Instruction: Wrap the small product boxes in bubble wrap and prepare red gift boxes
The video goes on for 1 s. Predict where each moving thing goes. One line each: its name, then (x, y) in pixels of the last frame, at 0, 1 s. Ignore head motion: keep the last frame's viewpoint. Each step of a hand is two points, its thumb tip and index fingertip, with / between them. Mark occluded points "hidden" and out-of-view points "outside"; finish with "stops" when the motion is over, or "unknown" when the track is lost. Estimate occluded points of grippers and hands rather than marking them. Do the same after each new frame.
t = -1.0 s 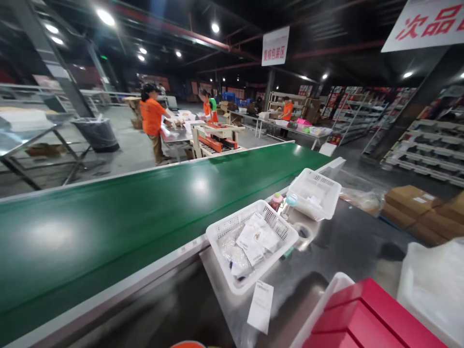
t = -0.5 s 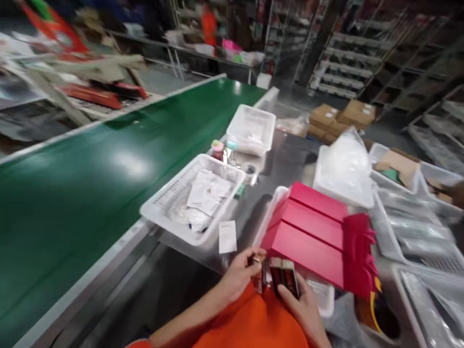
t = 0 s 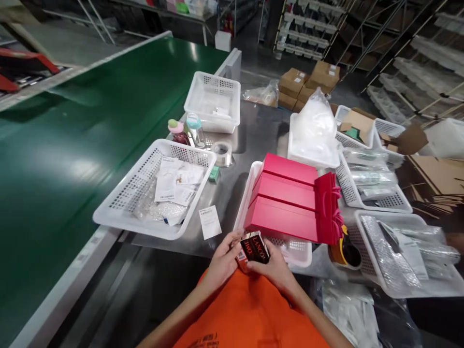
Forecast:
left hand: (242, 243)/(242, 232) (240, 259)/(237, 238)

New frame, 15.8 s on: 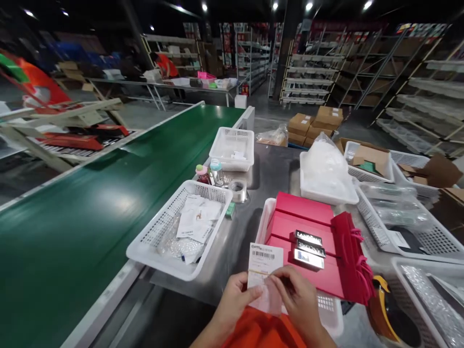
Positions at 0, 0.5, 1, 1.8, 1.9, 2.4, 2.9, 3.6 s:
white barcode order slip: (265, 277) (255, 286) (220, 296) (248, 267) (247, 270) (250, 273) (254, 272) (227, 267)
left hand: (264, 287)/(266, 278) (246, 284)/(240, 298) (222, 286)/(223, 275) (243, 274)/(236, 271) (242, 273)/(235, 259) (238, 288)/(233, 293) (253, 279)/(253, 271) (226, 248)/(223, 241)
right hand: (274, 274)/(273, 281) (301, 265)/(298, 278) (221, 251)/(213, 242) (259, 256)/(268, 272) (258, 257)/(263, 270) (265, 259)/(260, 268) (282, 225)/(282, 234) (231, 310)/(237, 257)

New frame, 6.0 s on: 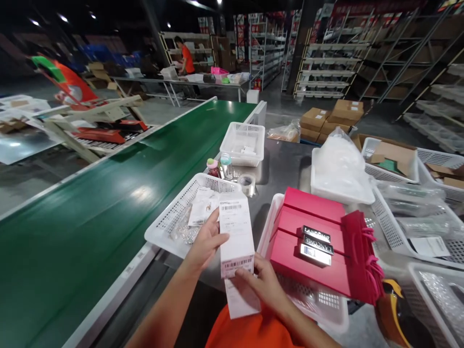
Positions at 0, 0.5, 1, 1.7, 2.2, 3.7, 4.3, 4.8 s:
single black Lancome box: (315, 255) (315, 255) (315, 255) (310, 252) (312, 263) (298, 279) stops
white barcode order slip: (238, 251) (243, 263) (242, 269) (237, 260) (237, 261) (237, 271) stops
left hand: (235, 235)/(232, 205) (235, 221)/(225, 201) (245, 252)/(251, 249) (228, 230)/(252, 236) (227, 227)/(252, 234) (230, 240)/(249, 239) stops
right hand: (236, 267)/(233, 268) (242, 265)/(244, 250) (244, 274)/(247, 245) (311, 256)/(314, 244) (314, 266)/(314, 256) (292, 283)/(295, 272) stops

